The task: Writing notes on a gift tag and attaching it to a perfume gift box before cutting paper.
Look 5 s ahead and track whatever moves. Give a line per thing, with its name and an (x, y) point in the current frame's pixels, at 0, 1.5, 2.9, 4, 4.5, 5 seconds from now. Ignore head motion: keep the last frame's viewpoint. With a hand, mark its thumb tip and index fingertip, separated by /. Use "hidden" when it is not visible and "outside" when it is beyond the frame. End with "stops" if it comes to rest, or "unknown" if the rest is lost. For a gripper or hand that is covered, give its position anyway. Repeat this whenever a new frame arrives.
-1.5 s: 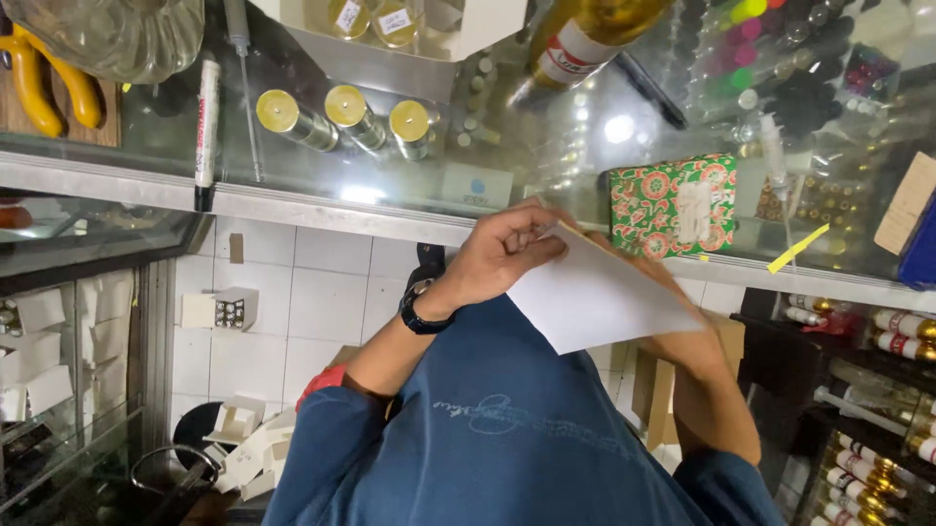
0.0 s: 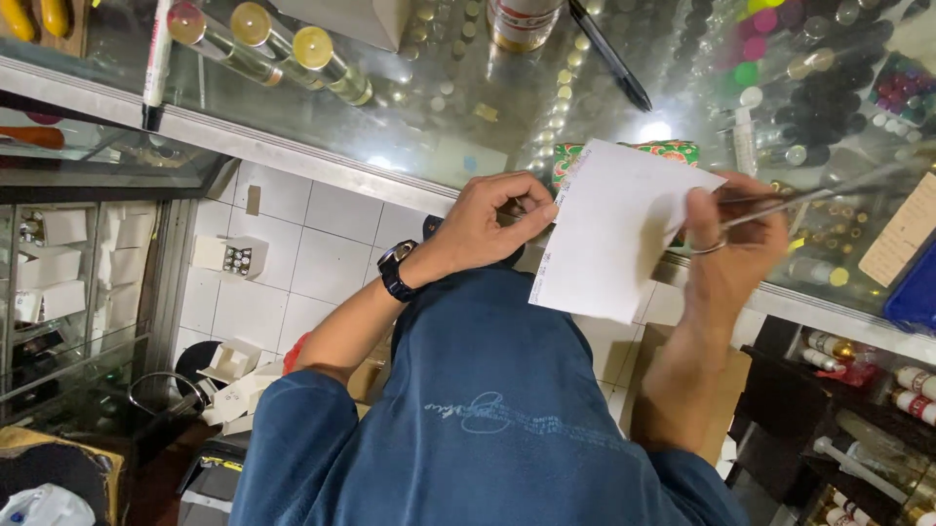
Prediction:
white paper sheet: (617, 226) (639, 182) (646, 176) (636, 167) (642, 181) (652, 190)
metal scissors: (775, 207) (574, 233) (568, 231) (561, 230) (567, 233) (577, 231)
left hand: (556, 209)/(550, 219) (572, 179)/(563, 192) (574, 170)/(564, 189) (569, 167)/(558, 186) (575, 165)/(558, 182) (581, 168)/(561, 184)
right hand: (696, 189)/(723, 177) (535, 281)/(553, 251) (520, 266)/(548, 248) (514, 258)/(546, 258) (517, 264)/(549, 254) (531, 269)/(557, 247)

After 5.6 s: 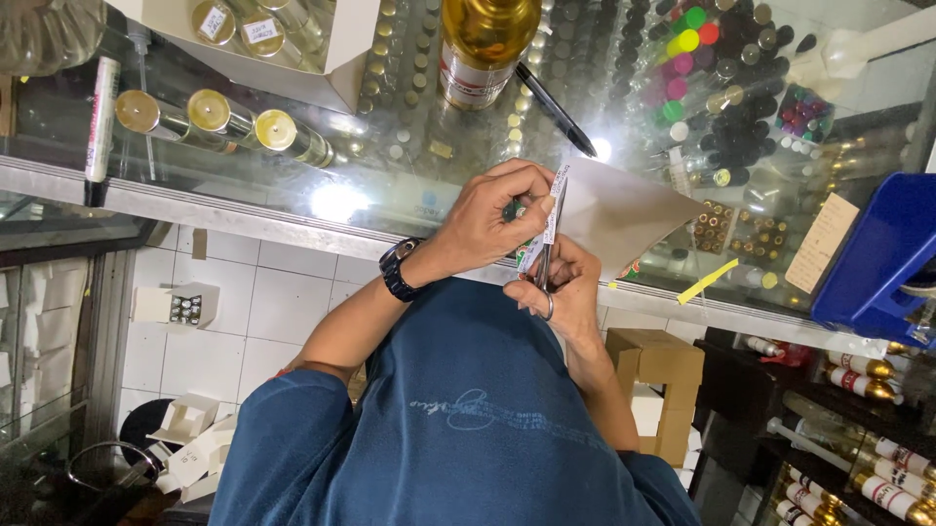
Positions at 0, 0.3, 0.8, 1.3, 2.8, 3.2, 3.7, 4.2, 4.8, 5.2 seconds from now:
white paper sheet: (619, 212) (618, 210) (605, 204) (613, 204) (604, 186) (608, 189) (610, 159) stops
metal scissors: (546, 256) (543, 253) (542, 251) (557, 242) (550, 231) (553, 228) (561, 214) (634, 193) (589, 239) (581, 238)
thin paper strip with handwriting: hidden hidden hidden hidden hidden hidden (547, 198) (578, 195) (579, 167) (578, 190)
left hand: (551, 199)/(537, 213) (549, 198)/(535, 211) (543, 174)/(531, 185) (556, 176)/(545, 190) (550, 170)/(541, 185) (549, 173)/(545, 186) (544, 163)/(537, 176) (572, 203)/(553, 205) (573, 170)/(571, 183) (573, 198)/(569, 202)
right hand: (503, 283)/(532, 270) (501, 278)/(531, 269) (500, 280)/(533, 270) (517, 270)/(541, 250) (507, 258)/(537, 248) (511, 255)/(539, 242) (514, 249)/(549, 247) (583, 195)/(584, 203) (557, 308)/(564, 262) (546, 295)/(562, 262)

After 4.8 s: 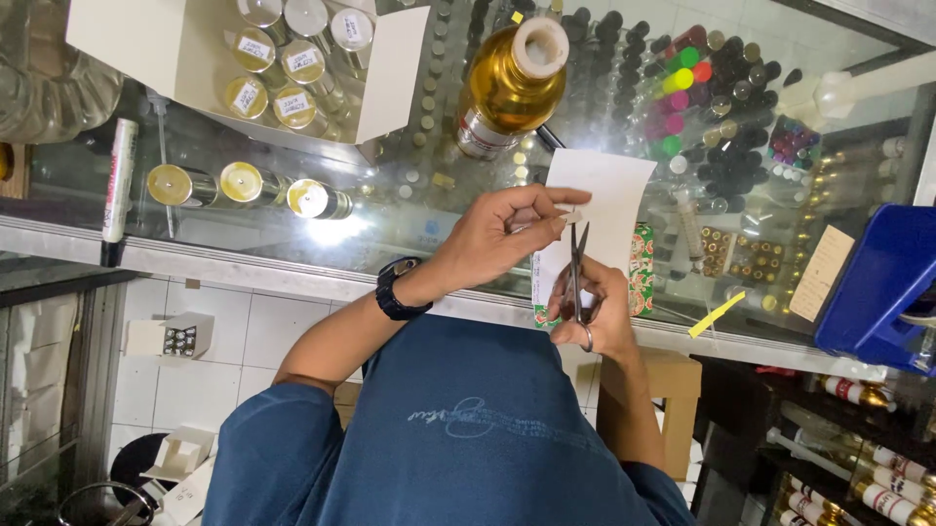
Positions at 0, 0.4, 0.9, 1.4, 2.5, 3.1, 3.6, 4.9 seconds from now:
metal scissors: (578, 281) (570, 278) (566, 276) (564, 274) (605, 243) (619, 229) (572, 262) (565, 263)
thin paper strip with handwriting: (567, 219) (566, 237) (561, 237) (561, 236) (604, 258) (596, 249) (607, 219) (589, 227)
left hand: (562, 222)/(559, 235) (561, 245)/(558, 248) (562, 245)/(557, 250) (566, 243)/(558, 251) (615, 271)/(599, 241) (571, 250)/(565, 249) (569, 222)/(549, 230) (558, 231)/(547, 234)
right hand: (548, 350)/(554, 302) (537, 336)/(552, 300) (532, 334)/(551, 299) (528, 328)/(551, 297) (555, 280)/(565, 265) (570, 253)/(569, 250) (534, 324)/(544, 281) (527, 321)/(546, 288)

